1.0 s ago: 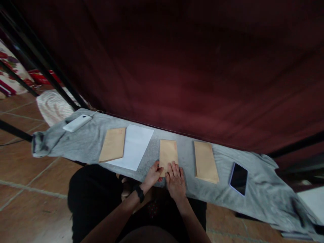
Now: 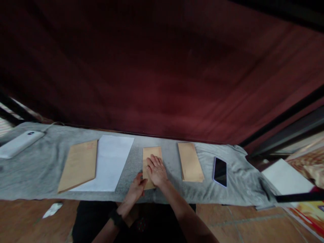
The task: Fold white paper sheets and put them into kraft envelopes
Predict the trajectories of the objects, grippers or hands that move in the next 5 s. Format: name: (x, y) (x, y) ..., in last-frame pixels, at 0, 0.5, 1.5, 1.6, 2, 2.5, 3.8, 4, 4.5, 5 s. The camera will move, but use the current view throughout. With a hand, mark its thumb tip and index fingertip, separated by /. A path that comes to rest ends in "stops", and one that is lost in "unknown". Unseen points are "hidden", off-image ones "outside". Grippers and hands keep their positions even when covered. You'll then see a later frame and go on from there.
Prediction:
left hand: (148, 179)/(147, 176) (141, 179)/(141, 174) (161, 159)/(163, 151) (161, 160)/(163, 152) (161, 160)/(163, 152) (161, 158)/(161, 149) (148, 197)/(154, 182) stops
right hand: (148, 167)/(148, 159) (154, 168)/(154, 159) (148, 188)/(149, 175) (148, 189)/(148, 176) (147, 193)/(146, 180) (146, 198)/(145, 184) (153, 200)/(155, 183) (156, 199)/(158, 183) (157, 195)/(158, 181) (157, 195)/(158, 181)

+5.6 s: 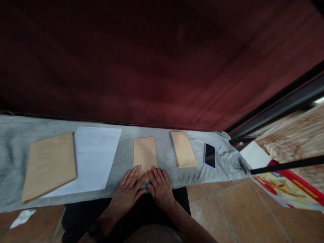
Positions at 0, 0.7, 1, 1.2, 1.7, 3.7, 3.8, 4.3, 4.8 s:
kraft envelope: (145, 157) (145, 157) (153, 151) (172, 144) (183, 149) stops
white paper sheet: (92, 160) (92, 160) (92, 160) (92, 160) (92, 160) (135, 164) (135, 164) (142, 160) (142, 160)
left hand: (143, 188)/(147, 175) (143, 189)/(144, 175) (142, 190)/(143, 173) (142, 189)/(144, 174) (142, 189)/(145, 174) (152, 174)/(155, 167) (152, 173)/(153, 168) (136, 171)/(134, 159) (137, 152)/(136, 143)
right hand: (147, 185)/(148, 172) (155, 169)/(154, 163) (164, 163)/(161, 162) (181, 156)/(177, 155) (195, 158)/(192, 154) (157, 163)/(152, 161) (157, 162)/(152, 160) (157, 160)/(156, 151) (148, 152)/(150, 144)

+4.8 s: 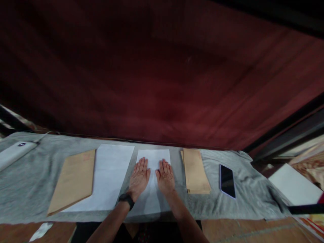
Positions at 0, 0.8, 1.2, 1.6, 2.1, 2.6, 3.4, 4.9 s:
white paper sheet: (152, 180) (152, 180) (152, 177) (152, 178) (152, 178) (152, 178) (152, 175) (154, 169)
left hand: (148, 171)/(147, 160) (150, 160)/(150, 152) (150, 183)/(151, 169) (147, 200)/(146, 183) (137, 214)/(141, 197) (130, 210)/(142, 203) (134, 191)/(135, 191) (138, 167)/(136, 168)
right hand: (158, 171)/(160, 162) (159, 158)/(162, 151) (156, 177)/(158, 166) (158, 194)/(162, 180) (165, 209)/(165, 193) (168, 210)/(164, 196) (172, 192)/(169, 190) (170, 167)/(172, 164)

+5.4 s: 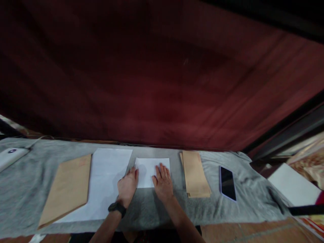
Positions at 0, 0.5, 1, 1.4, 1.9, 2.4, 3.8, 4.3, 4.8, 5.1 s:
white paper sheet: (152, 172) (151, 172) (151, 172) (152, 173) (153, 172) (152, 172) (145, 173) (148, 185) (150, 188) (149, 189)
left hand: (137, 171)/(134, 172) (154, 171)/(154, 163) (146, 173)/(148, 164) (148, 172)/(146, 162) (154, 169)/(152, 160) (145, 172)/(140, 162) (136, 188)/(130, 191) (148, 210)/(145, 213) (161, 183)/(163, 173) (146, 179)/(146, 168)
right hand: (154, 176)/(156, 166) (154, 177)/(156, 168) (150, 168)/(150, 161) (157, 167)/(160, 158) (161, 168)/(166, 159) (162, 168)/(167, 159) (160, 191)/(159, 174) (161, 201)/(151, 193) (159, 215)/(153, 196) (159, 215)/(154, 196)

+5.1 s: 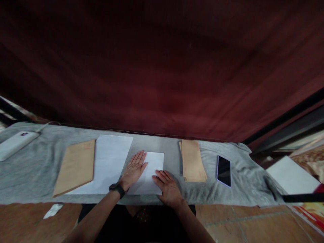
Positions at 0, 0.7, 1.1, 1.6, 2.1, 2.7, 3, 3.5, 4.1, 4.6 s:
white paper sheet: (148, 173) (149, 172) (147, 175) (147, 170) (148, 169) (147, 169) (146, 171) (147, 170) (147, 171) (148, 166)
left hand: (146, 164)/(146, 154) (129, 192)/(146, 180) (136, 184)/(139, 179) (140, 168)/(140, 167) unknown
right hand: (156, 195)/(152, 178) (155, 197)/(151, 182) (163, 177)/(159, 176) (156, 160)/(157, 150) (155, 165)/(157, 155) (162, 186)/(155, 174) (160, 191)/(153, 181) (158, 192)/(152, 181) (159, 187)/(155, 184) (161, 170)/(160, 173)

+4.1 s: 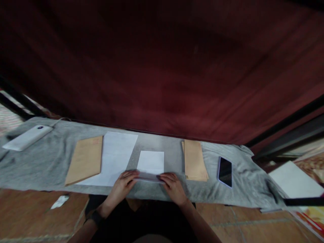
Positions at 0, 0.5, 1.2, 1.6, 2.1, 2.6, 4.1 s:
white paper sheet: (150, 167) (152, 162) (152, 160) (152, 160) (151, 160) (152, 159) (154, 160)
left hand: (137, 179)/(140, 178) (141, 166)/(140, 169) (142, 160)/(139, 162) (142, 158)/(139, 160) (142, 158)/(139, 158) (149, 160)/(149, 155) (150, 162)/(147, 152)
right hand: (162, 183)/(158, 179) (164, 167)/(163, 170) (164, 161)/(166, 162) (164, 159)/(166, 158) (152, 162)/(154, 154) (153, 164)/(155, 154) (158, 162)/(160, 153)

